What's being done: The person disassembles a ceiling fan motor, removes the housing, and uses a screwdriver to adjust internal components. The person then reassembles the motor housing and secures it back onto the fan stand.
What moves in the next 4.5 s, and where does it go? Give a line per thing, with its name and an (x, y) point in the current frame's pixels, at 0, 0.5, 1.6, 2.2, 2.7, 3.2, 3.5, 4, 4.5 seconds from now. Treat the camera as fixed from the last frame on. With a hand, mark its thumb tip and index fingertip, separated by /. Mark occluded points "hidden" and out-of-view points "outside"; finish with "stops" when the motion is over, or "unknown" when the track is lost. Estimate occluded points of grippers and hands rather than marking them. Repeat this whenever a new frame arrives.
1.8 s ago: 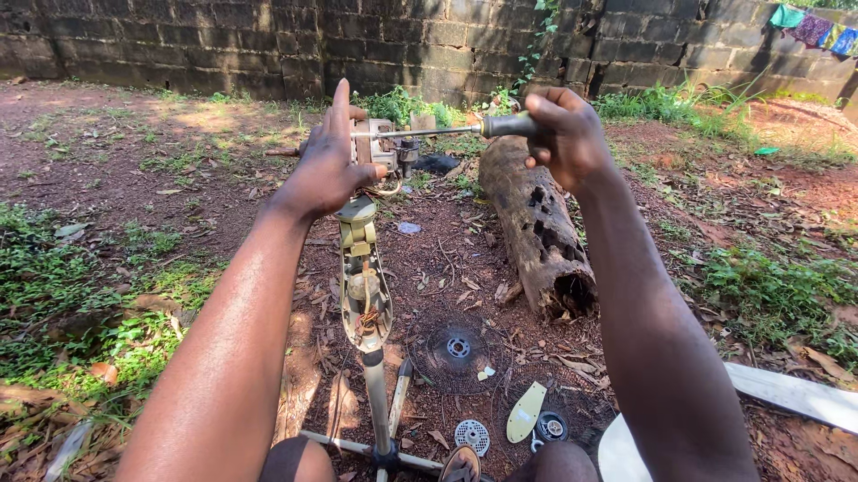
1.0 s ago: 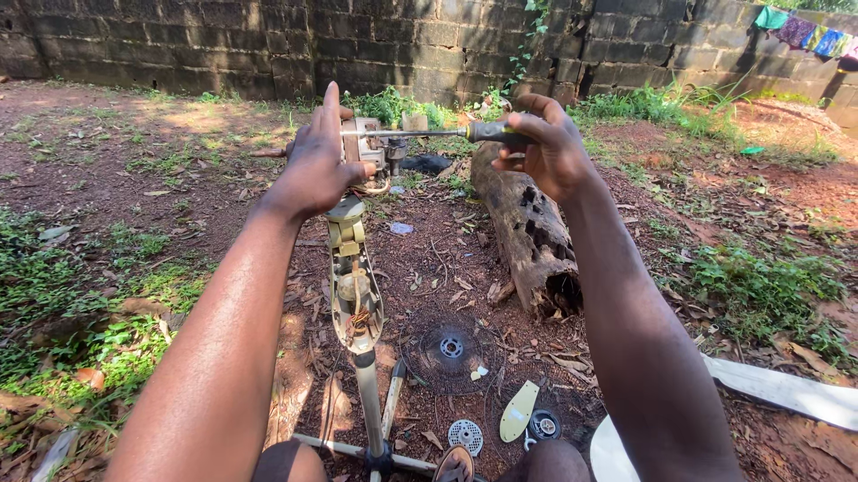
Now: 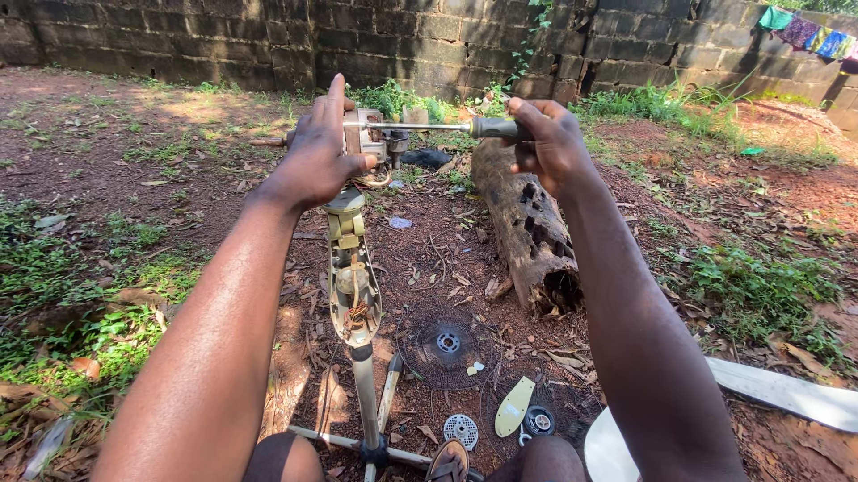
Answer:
screwdriver with black and yellow handle: (469, 127) (473, 129) (593, 367) (560, 463) (539, 453) (558, 451) (568, 444) (522, 364) (507, 264)
long metal screw: hidden hidden hidden hidden hidden hidden hidden (485, 377) (438, 274)
left hand: (373, 162)/(334, 73) (373, 160)/(340, 73) (419, 403)/(449, 396) (459, 430)/(484, 435) (469, 444)/(489, 454) (461, 429)/(480, 440) (441, 414)/(459, 423) (474, 385)/(476, 384) (415, 285)/(418, 277)
right hand: (512, 100)/(514, 101) (529, 103)/(522, 113) (594, 355)/(570, 356) (545, 453)/(544, 457) (535, 455)/(538, 457) (549, 449)/(551, 454) (559, 434)/(557, 441) (502, 376)/(501, 371) (468, 275)/(463, 267)

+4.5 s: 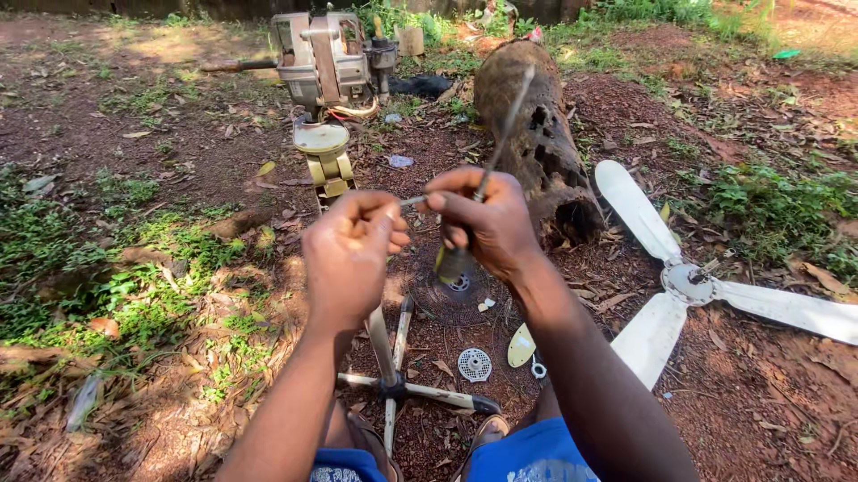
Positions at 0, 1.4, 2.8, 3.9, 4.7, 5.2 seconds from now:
screwdriver with black and yellow handle: (481, 185) (371, 95) (458, 114) (470, 95) (459, 111) (457, 111)
long metal screw: (413, 201) hidden (328, 99) stops
left hand: (386, 214)/(390, 205) (337, 127)/(244, 82) (419, 108)/(435, 99) (345, 95)/(215, 38) (340, 105)/(258, 49) (346, 104)/(261, 54)
right hand: (441, 199)/(437, 192) (339, 109)/(333, 93) (522, 128)/(529, 101) (534, 122)/(537, 99) (528, 114)/(530, 94) (523, 113)/(527, 93)

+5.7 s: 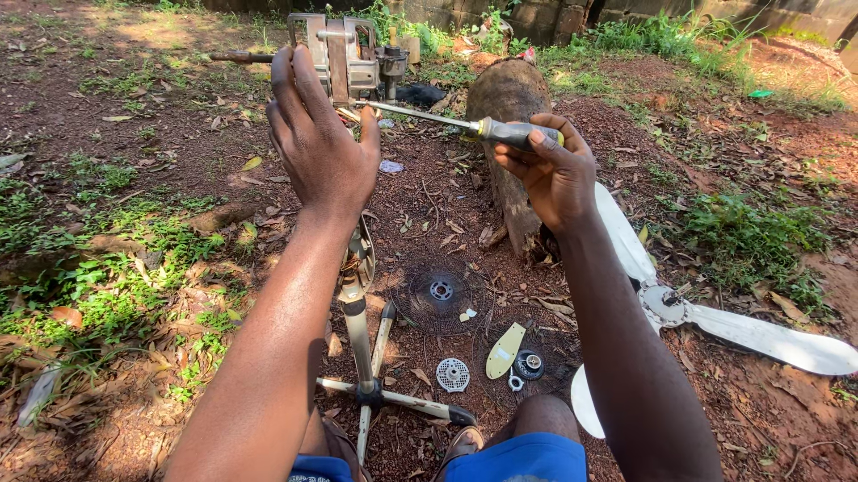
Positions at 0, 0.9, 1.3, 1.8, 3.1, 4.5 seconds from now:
screwdriver with black and yellow handle: (473, 126) (475, 106) (472, 112) (470, 120) (473, 111) (466, 113)
left hand: (368, 108)/(300, 54) (367, 113)/(298, 57) (357, 112)/(287, 54) (335, 118)/(289, 50) (348, 106)/(304, 61) (346, 104)/(298, 61)
right hand: (536, 132)/(539, 117) (550, 93)/(547, 88) (537, 91)/(537, 88) (528, 98)/(527, 93) (538, 93)/(539, 86) (524, 91)/(524, 91)

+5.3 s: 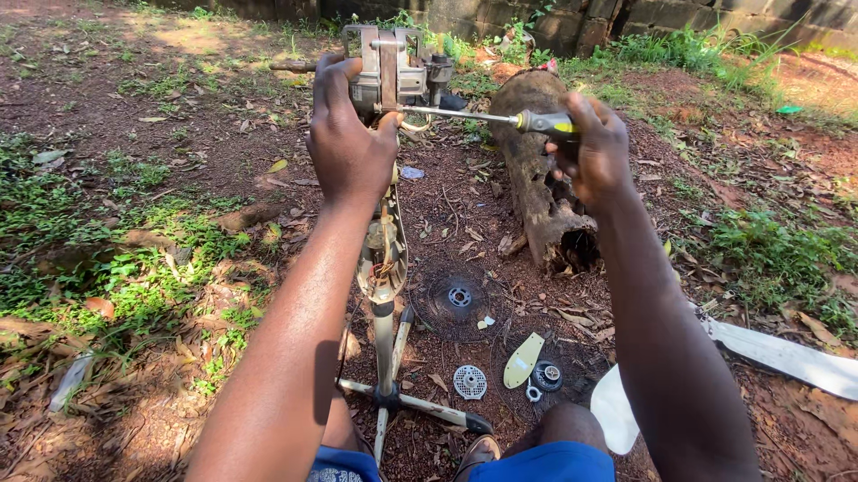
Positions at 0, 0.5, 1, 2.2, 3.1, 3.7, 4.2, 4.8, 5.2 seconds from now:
right hand: (566, 106)/(566, 98) (570, 109)/(582, 83) (567, 108)/(570, 94) (558, 110)/(562, 108) (564, 115)/(572, 86) (565, 120)/(565, 106) (565, 112)/(564, 107) (566, 118)/(563, 97) (567, 106)/(557, 112)

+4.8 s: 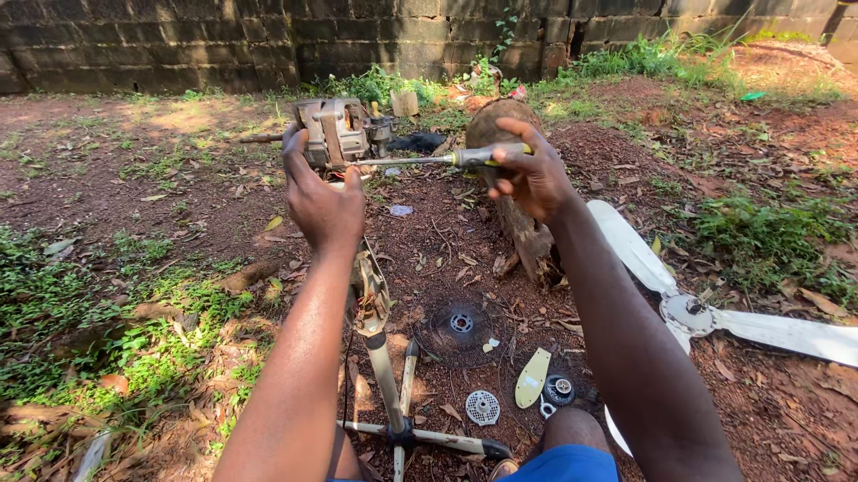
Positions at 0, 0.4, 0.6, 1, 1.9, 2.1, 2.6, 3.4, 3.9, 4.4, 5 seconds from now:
right hand: (499, 146)/(498, 126) (497, 136)/(494, 141) (493, 135)/(497, 134) (493, 135)/(494, 137) (487, 143)/(494, 127) (494, 146)/(504, 120) (494, 134)/(500, 116) (494, 132)/(501, 125) (491, 133)/(494, 149) (501, 140)/(499, 128) (501, 124)/(497, 128)

